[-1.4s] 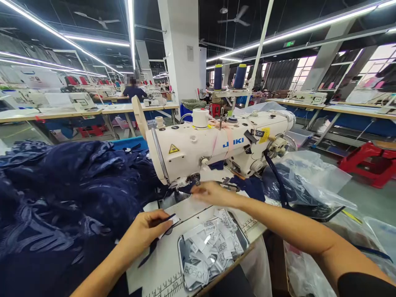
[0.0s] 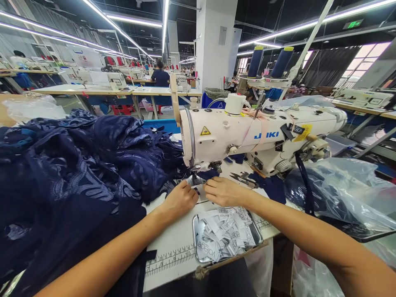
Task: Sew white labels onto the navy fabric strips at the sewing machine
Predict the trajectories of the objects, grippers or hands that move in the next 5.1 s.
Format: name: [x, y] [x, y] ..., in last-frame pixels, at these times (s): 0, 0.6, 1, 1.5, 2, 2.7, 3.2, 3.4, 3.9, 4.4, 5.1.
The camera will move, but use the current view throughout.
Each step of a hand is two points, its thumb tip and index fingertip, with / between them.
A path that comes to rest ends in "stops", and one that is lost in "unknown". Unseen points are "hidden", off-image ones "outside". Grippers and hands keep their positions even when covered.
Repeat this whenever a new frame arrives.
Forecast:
navy garment strip: [194, 191] [194, 193] [194, 189] [194, 186] [195, 186] [198, 189] [200, 189] [200, 188] [199, 182] [194, 187] [193, 179]
small navy fabric tab: [208, 175] [202, 184] [198, 185] [197, 184] [197, 181] [197, 179] [196, 178] [196, 178] hidden hidden hidden
left hand: [194, 194]/[191, 200] [191, 194]/[190, 201] [192, 194]/[191, 195] [193, 193]/[194, 192] [193, 194]/[192, 198] [198, 194]/[199, 197] [198, 192]/[200, 194] [199, 192]/[200, 193] [199, 188]/[201, 190] [189, 192]/[192, 187] [188, 192]/[197, 187]
right hand: [208, 196]/[211, 198] [201, 191]/[205, 190] [200, 186]/[203, 191] [199, 187]/[202, 191] [200, 191]/[195, 193] [208, 185]/[199, 183] [209, 183]/[198, 182] [210, 183]/[197, 181] [209, 181]/[198, 178] [205, 184]/[199, 179] [204, 185]/[197, 184]

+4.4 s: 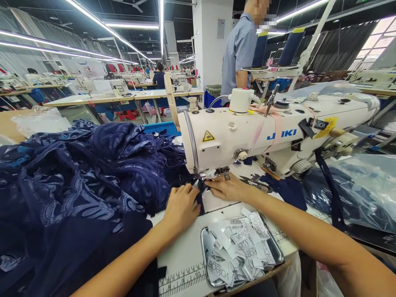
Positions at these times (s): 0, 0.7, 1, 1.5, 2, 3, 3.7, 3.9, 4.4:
navy garment strip: [200, 195] [198, 186] [197, 184] [194, 181] [193, 180] [187, 175] [185, 173] [184, 171] [174, 172]
left hand: [195, 201]/[198, 194] [194, 201]/[203, 194] [192, 200]/[203, 194] [188, 199]/[203, 193] [186, 192]/[200, 186] [191, 188]/[196, 183] [193, 185]/[197, 180] [194, 184]/[197, 180] [174, 187]/[178, 187]
right hand: [212, 190]/[205, 185] [211, 192]/[203, 192] [211, 194]/[204, 192] [210, 194]/[204, 191] [209, 194]/[203, 186] [220, 191]/[217, 195] [215, 193]/[212, 196] [212, 193]/[210, 195] [221, 185]/[216, 187]

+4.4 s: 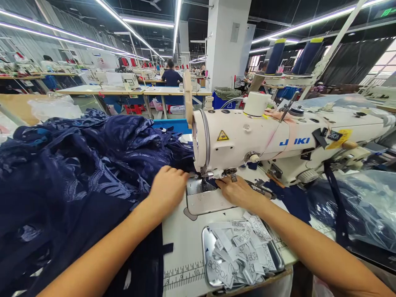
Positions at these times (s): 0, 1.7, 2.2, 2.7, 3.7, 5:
navy garment strip: hidden [184, 230] hidden hidden [195, 216] [206, 198]
left hand: [179, 182]/[183, 183] [159, 248]/[178, 244] unknown
right hand: [224, 186]/[220, 187] [232, 250]/[232, 247] [230, 242]/[224, 240] [236, 205]/[234, 207] [206, 193]/[208, 193] [221, 201]/[221, 200]

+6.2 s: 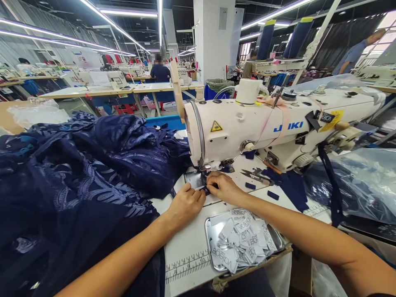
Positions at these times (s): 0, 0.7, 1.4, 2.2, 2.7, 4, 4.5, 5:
navy garment strip: [204, 189] [202, 193] [206, 184] [207, 181] [208, 178] [201, 179] [204, 178] [204, 176]
small navy fabric tab: [206, 186] [203, 192] [204, 178] [204, 176] hidden hidden hidden hidden
left hand: [200, 194]/[202, 196] [197, 201]/[196, 202] [203, 193]/[209, 194] [205, 188]/[209, 190] [205, 186]/[209, 186] [197, 183]/[200, 178] [202, 182]/[203, 184] [201, 185]/[204, 186]
right hand: [209, 186]/[211, 192] [215, 198]/[207, 196] [218, 184]/[206, 182] [220, 180]/[207, 177] [217, 178]/[205, 175] [209, 196]/[205, 180] [212, 189]/[206, 181] [214, 185]/[208, 184]

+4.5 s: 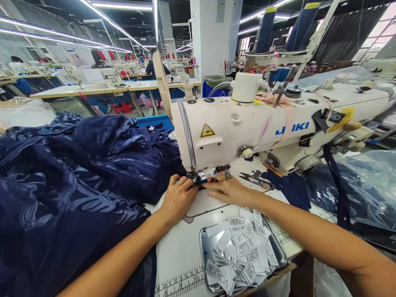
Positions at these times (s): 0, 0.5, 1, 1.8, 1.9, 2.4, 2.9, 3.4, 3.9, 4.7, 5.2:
navy garment strip: [199, 183] [199, 182] [196, 182] [195, 180] [196, 181] [184, 176] [184, 172] [185, 172] [185, 168] [183, 169] [179, 169]
left hand: [197, 188]/[198, 190] [196, 192]/[199, 192] [191, 193]/[199, 190] [187, 194]/[198, 187] [186, 192]/[197, 185] [189, 188]/[187, 181] [189, 185]/[191, 182] [190, 184]/[192, 181] stops
right hand: [208, 195]/[201, 186] [210, 192]/[204, 189] [209, 197]/[202, 191] [206, 199]/[201, 186] [207, 198]/[201, 185] [206, 192]/[208, 180] [219, 191]/[214, 192] [215, 192]/[211, 193] [214, 193]/[209, 194] [219, 184]/[213, 183] [221, 175]/[227, 181]

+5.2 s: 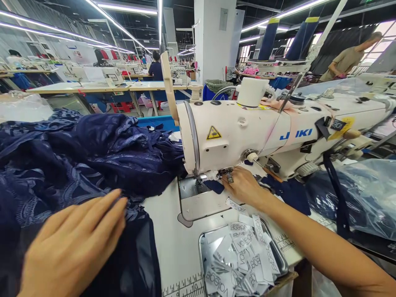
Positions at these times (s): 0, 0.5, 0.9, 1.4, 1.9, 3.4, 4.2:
navy garment strip: hidden hidden [120, 271] [190, 234] [204, 273] [187, 239] [198, 190]
right hand: [222, 179]/[227, 185] [222, 195]/[223, 199] [171, 234]/[170, 213] [152, 168]/[158, 164] [216, 179]/[214, 180] [205, 206]/[210, 206] [250, 162]/[244, 161]

